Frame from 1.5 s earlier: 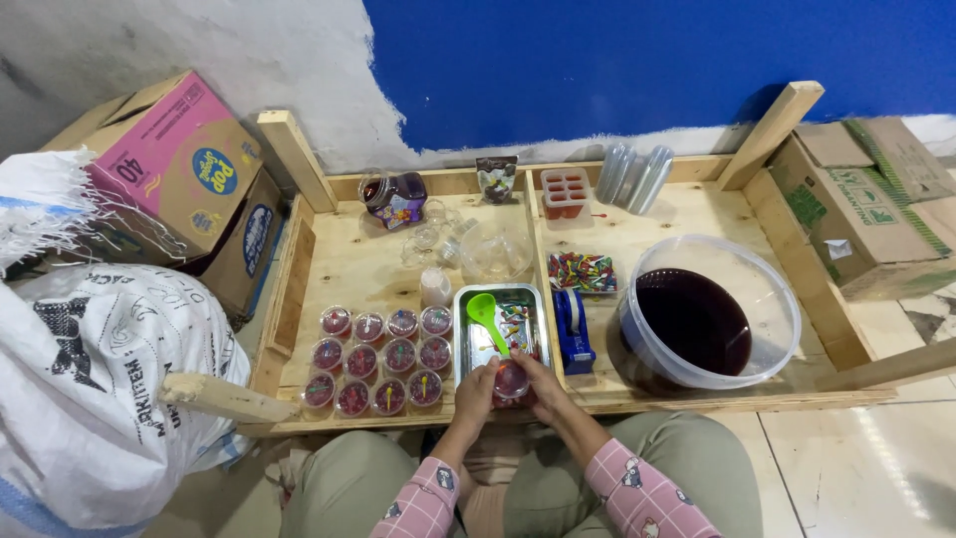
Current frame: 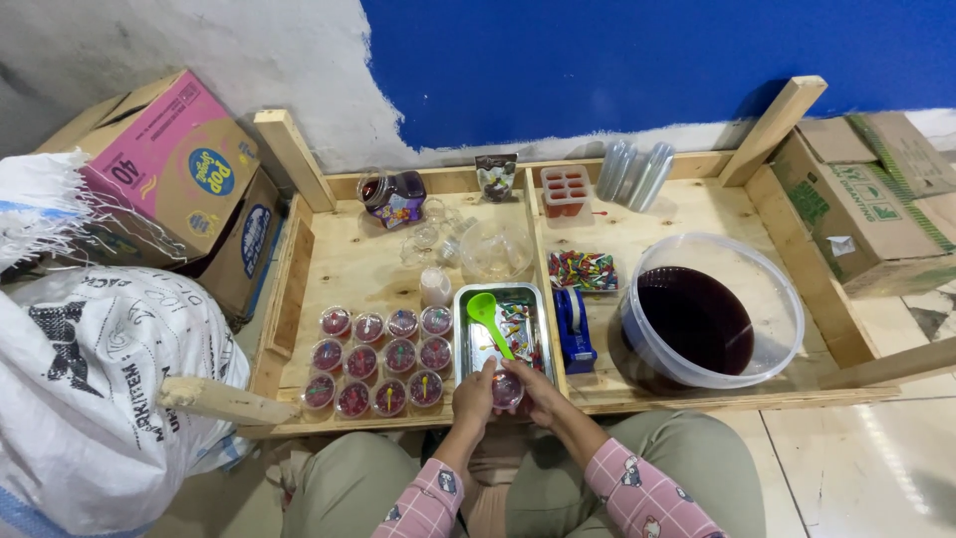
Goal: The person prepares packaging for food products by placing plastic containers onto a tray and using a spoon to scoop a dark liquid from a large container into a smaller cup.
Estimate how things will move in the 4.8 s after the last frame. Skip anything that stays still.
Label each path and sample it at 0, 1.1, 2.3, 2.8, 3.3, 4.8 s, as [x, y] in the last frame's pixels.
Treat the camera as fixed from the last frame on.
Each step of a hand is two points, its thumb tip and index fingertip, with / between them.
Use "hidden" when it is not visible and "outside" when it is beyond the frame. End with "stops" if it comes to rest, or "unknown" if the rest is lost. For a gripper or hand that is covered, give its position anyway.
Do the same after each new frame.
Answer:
lidded plastic cup of dark red liquid: [506, 389] [511, 376] [516, 382] [515, 385] [516, 387] [523, 369]
left hand: [506, 359]/[507, 394] [499, 356]/[503, 379] [502, 359]/[503, 388] [502, 362]/[503, 388] [503, 363]/[505, 386] [512, 370]/[503, 359]
right hand: [502, 358]/[498, 375] [513, 339]/[509, 358] [512, 344]/[510, 358] [505, 352]/[505, 366] [508, 354]/[508, 367] [530, 331]/[524, 352]

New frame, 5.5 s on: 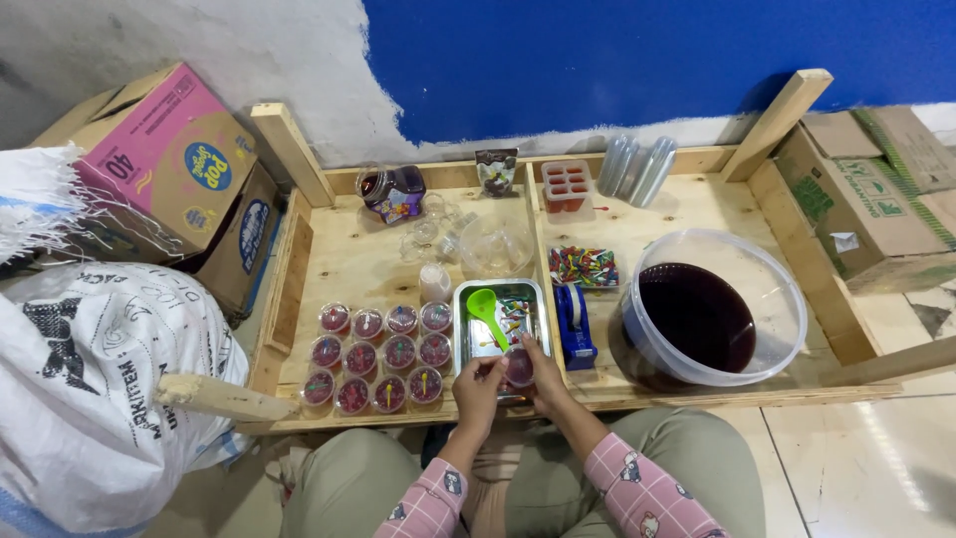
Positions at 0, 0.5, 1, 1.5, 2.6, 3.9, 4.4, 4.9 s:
left hand: [506, 363]/[501, 359] [511, 357]/[503, 359] [508, 359]/[502, 356] [511, 360]/[505, 358] [509, 362]/[506, 367] [504, 353]/[505, 350] [507, 356]/[506, 352] [533, 373]/[513, 344]
right hand: [526, 332]/[520, 351] [528, 329]/[519, 350] [526, 330]/[520, 349] [519, 334]/[514, 349] [512, 345]/[512, 356] [522, 330]/[515, 347] [524, 333]/[520, 348] [539, 326]/[528, 346]

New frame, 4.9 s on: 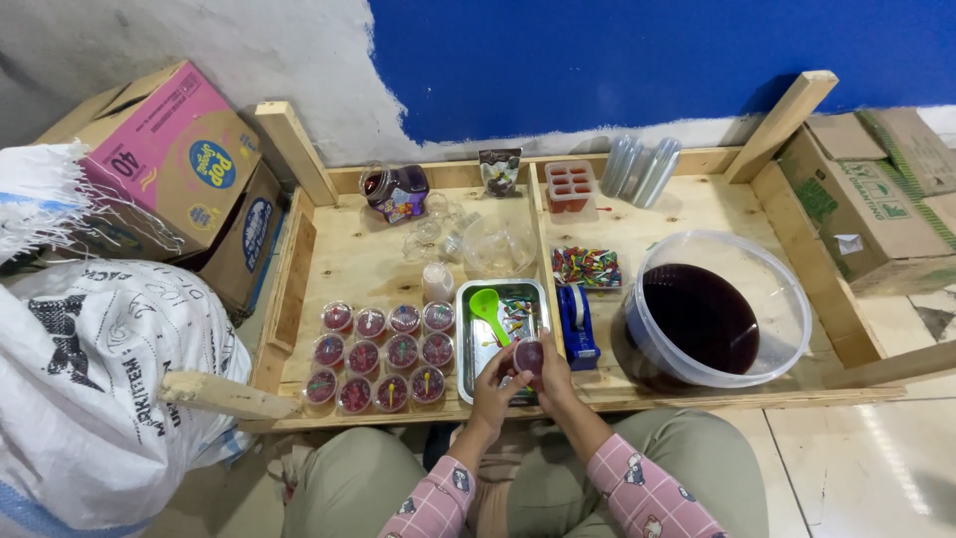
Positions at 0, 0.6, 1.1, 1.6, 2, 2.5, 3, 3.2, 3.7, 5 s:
lidded plastic cup of dark red liquid: [527, 357] [515, 360] [498, 360] [498, 363] [497, 362] [492, 362] [484, 349] stops
left hand: [535, 373]/[516, 343] [504, 355]/[498, 339] [473, 342]/[491, 333] [479, 346]/[487, 339] [479, 353]/[477, 351] [488, 359]/[478, 347] [488, 366]/[480, 339] [503, 367]/[504, 351] [515, 376]/[519, 345] [479, 357]/[472, 350]
right hand: [541, 325]/[530, 346] [534, 331]/[520, 345] [518, 340]/[505, 352] [515, 341]/[508, 353] [505, 351]/[504, 348] [496, 376]/[498, 353] [517, 363]/[510, 341] [521, 362]/[518, 346] [527, 357]/[525, 361] [486, 357]/[489, 352]

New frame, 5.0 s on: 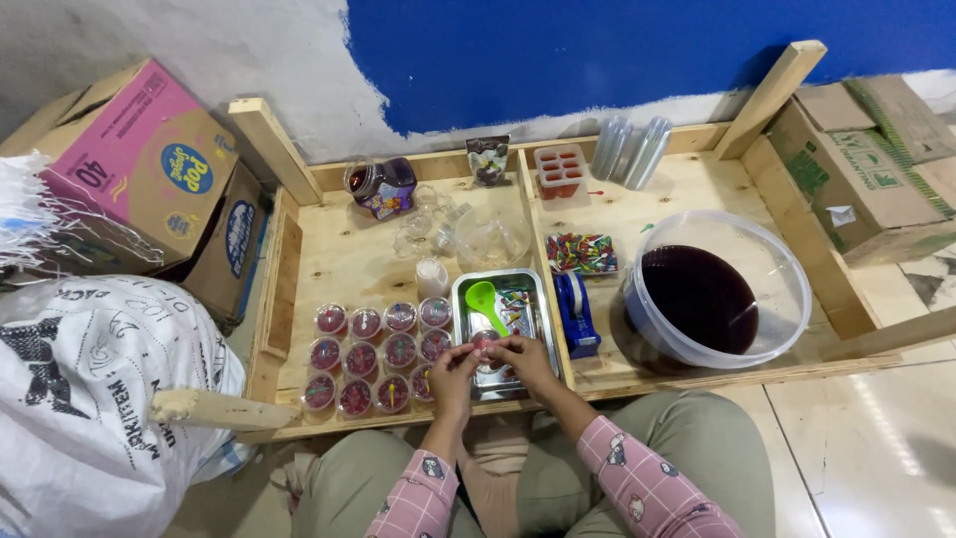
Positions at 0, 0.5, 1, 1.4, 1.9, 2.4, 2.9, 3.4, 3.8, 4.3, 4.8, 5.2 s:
left hand: [481, 352]/[473, 345] [487, 363]/[480, 343] [498, 367]/[481, 344] [499, 369]/[483, 345] [499, 372]/[483, 345] [499, 366]/[482, 342] [487, 356]/[482, 341] [485, 346]/[485, 339] [493, 347]/[486, 347] [570, 348]/[566, 332] [593, 357]/[592, 340] [592, 363]/[590, 350]
right hand: [487, 352]/[490, 347] [499, 338]/[498, 341] [489, 335]/[494, 337] [490, 335]/[497, 336] [489, 334]/[495, 334] [522, 338]/[523, 337] [587, 331]/[590, 333] [598, 329]/[602, 328] [601, 328]/[602, 327] [589, 334]/[589, 335] [591, 336]/[589, 340] [591, 345]/[599, 354]

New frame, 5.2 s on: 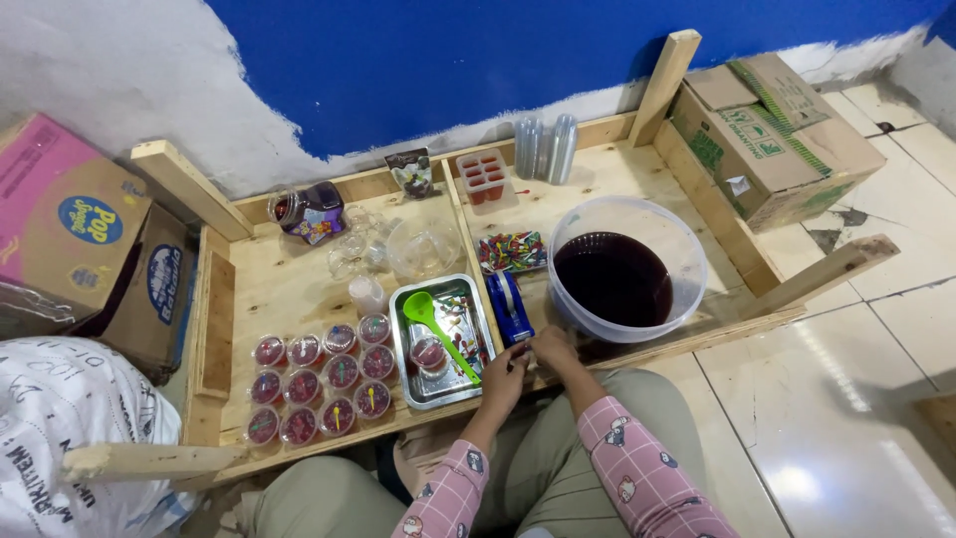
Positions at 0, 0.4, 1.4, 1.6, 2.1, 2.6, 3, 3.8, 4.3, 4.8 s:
lidded plastic cup of dark red liquid: [427, 356] [427, 356] [427, 356] [427, 356] [427, 356] [427, 356] [427, 361] [424, 363] [427, 358] [393, 338]
tiny plastic spoon: [427, 353] [427, 353] [427, 353] [427, 353] [427, 353] [427, 353] hidden hidden [426, 355] [391, 336]
strip of clear tape: [527, 347] [527, 346] [494, 347] [462, 348] [424, 347] [425, 344] [429, 355] hidden hidden hidden
left hand: [528, 358]/[525, 345] [530, 356]/[526, 345] [499, 356]/[489, 340] [463, 356]/[456, 342] [428, 349]/[422, 346] [418, 349]/[416, 342] [425, 375]/[423, 356] [428, 376]/[424, 359] [432, 372]/[423, 358] [389, 352]/[368, 334]
right hand: [529, 340]/[539, 348] [530, 341]/[538, 347] [502, 345]/[500, 348] [468, 349]/[469, 348] [429, 350]/[431, 346] [433, 348]/[436, 348] [436, 356]/[438, 361] [427, 358]/[447, 344] [436, 354]/[448, 347] [415, 334]/[419, 326]

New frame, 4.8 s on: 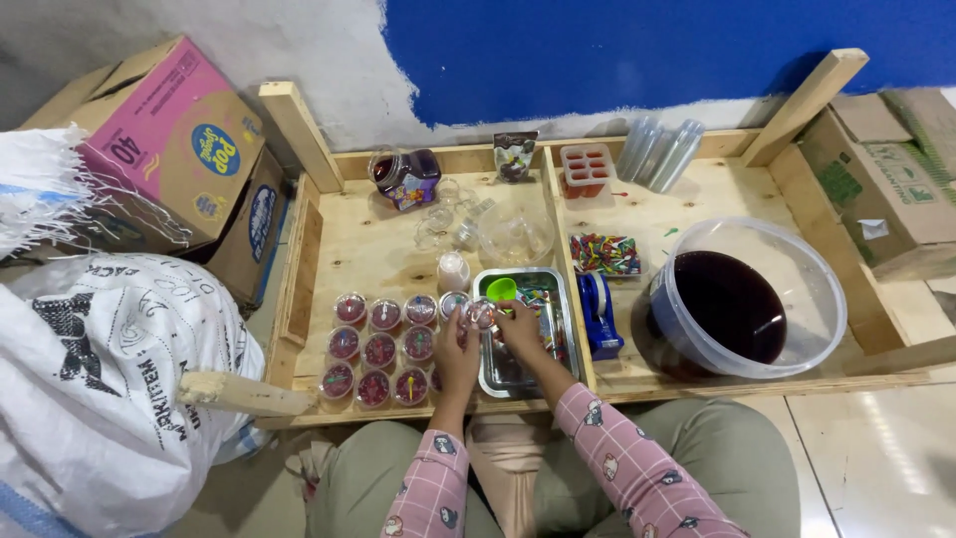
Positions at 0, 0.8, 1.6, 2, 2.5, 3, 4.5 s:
lidded plastic cup of dark red liquid: [481, 315] [450, 299] stops
tiny plastic spoon: [481, 312] [449, 297] hidden hidden hidden [455, 295] [455, 295]
empty clear plastic cup: [451, 265] [451, 265] [443, 261] [443, 255] [484, 264] [513, 341] [511, 358]
left hand: [476, 328]/[460, 306] [443, 313]/[428, 297] [441, 254]/[425, 253] [436, 247]/[425, 249] [454, 269]/[452, 263] [516, 339]/[474, 328] [533, 361]/[488, 325]
right hand: [497, 314]/[500, 307] [471, 303]/[469, 292] [467, 278]/[461, 258] [459, 271]/[454, 247] [499, 251]/[501, 259] [514, 337]/[527, 318] [533, 370]/[534, 366]

